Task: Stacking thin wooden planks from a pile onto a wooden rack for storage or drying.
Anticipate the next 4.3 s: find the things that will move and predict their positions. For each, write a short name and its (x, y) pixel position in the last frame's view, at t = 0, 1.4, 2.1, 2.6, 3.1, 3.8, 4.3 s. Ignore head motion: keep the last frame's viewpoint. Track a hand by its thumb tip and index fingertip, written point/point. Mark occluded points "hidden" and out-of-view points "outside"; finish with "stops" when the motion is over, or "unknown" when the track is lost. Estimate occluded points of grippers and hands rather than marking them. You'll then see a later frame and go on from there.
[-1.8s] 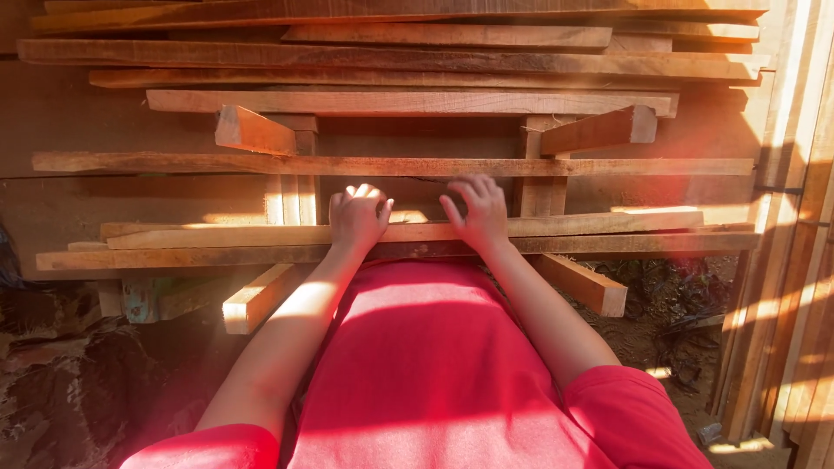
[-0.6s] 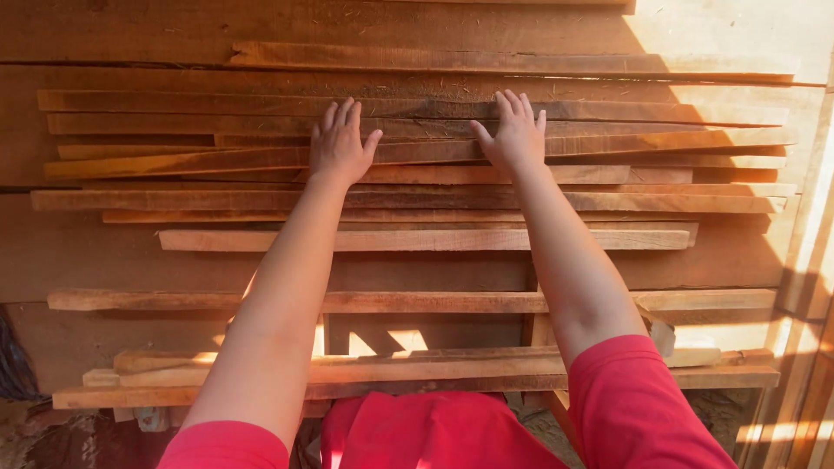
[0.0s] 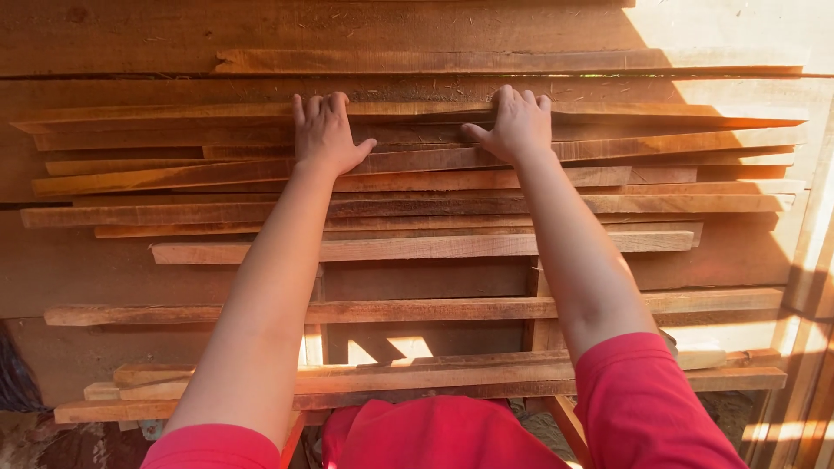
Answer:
long yellowish-brown plank: (420, 160) (452, 365) (417, 336) (412, 323) (408, 336) stops
long plank with dark patch: (414, 111) (432, 131) (432, 131) (432, 131) hidden hidden hidden
left hand: (373, 141)/(339, 105) (438, 378)/(418, 334) (408, 331)/(404, 313) (404, 327)/(400, 303) (406, 330)/(397, 319) (412, 330)/(404, 314) (411, 331)/(400, 321)
right hand: (463, 126)/(505, 103) (469, 352)/(496, 326) (431, 347)/(439, 326) (433, 335)/(445, 308) (436, 336)/(445, 322) (435, 334)/(444, 315) (434, 339)/(447, 325)

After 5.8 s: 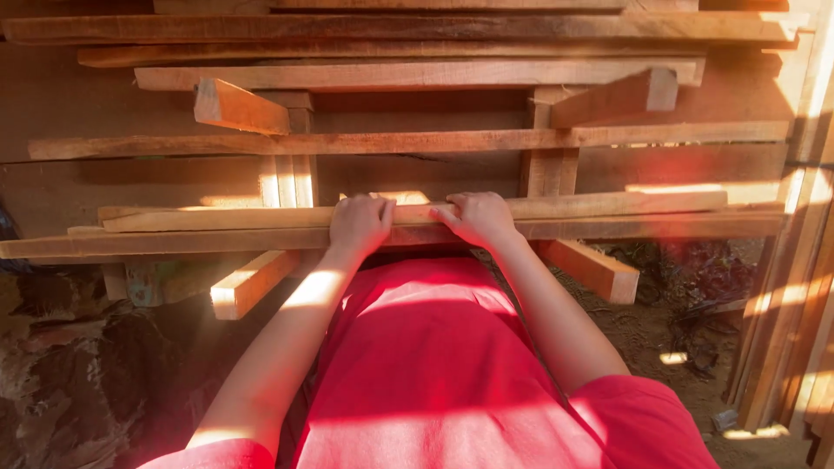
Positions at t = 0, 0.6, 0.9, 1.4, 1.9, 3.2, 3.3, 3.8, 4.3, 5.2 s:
long pale plank with rough end: (410, 141) (403, 146) (396, 190) stops
short thin plank: outside outside outside outside outside outside outside outside outside (419, 16)
left hand: (391, 207)/(382, 214) (394, 202)/(392, 199) (399, 195)/(386, 165) (401, 208)/(391, 207) (395, 205)/(394, 202) (399, 67)/(394, 61) (383, 13)/(376, 4) outside (353, 1)/outside outside
right hand: (443, 212)/(454, 202) (428, 153)/(431, 126) (425, 182)/(431, 176) (425, 186)/(432, 182) (424, 188)/(436, 185) (455, 25)/(458, 20) outside outside (439, 1)/outside (453, 1)/outside

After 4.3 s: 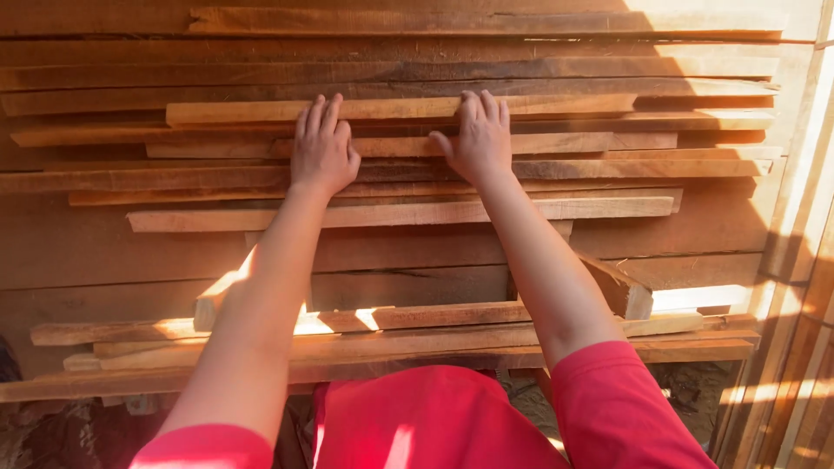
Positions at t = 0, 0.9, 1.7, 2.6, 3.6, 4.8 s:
short thin plank: (401, 108) (415, 163) stops
long brown plank: (397, 128) (400, 129) (396, 119) (431, 369) (406, 278) (398, 290)
left hand: (345, 145)/(342, 141) (353, 136)/(346, 120) (345, 143)/(305, 100) (355, 392)/(354, 353) (356, 289)/(357, 265) (406, 359)/(405, 348)
right hand: (435, 139)/(463, 102) (450, 134)/(465, 117) (449, 104)/(493, 100) (469, 382)/(492, 329) (437, 300)/(445, 268) (418, 294)/(441, 276)

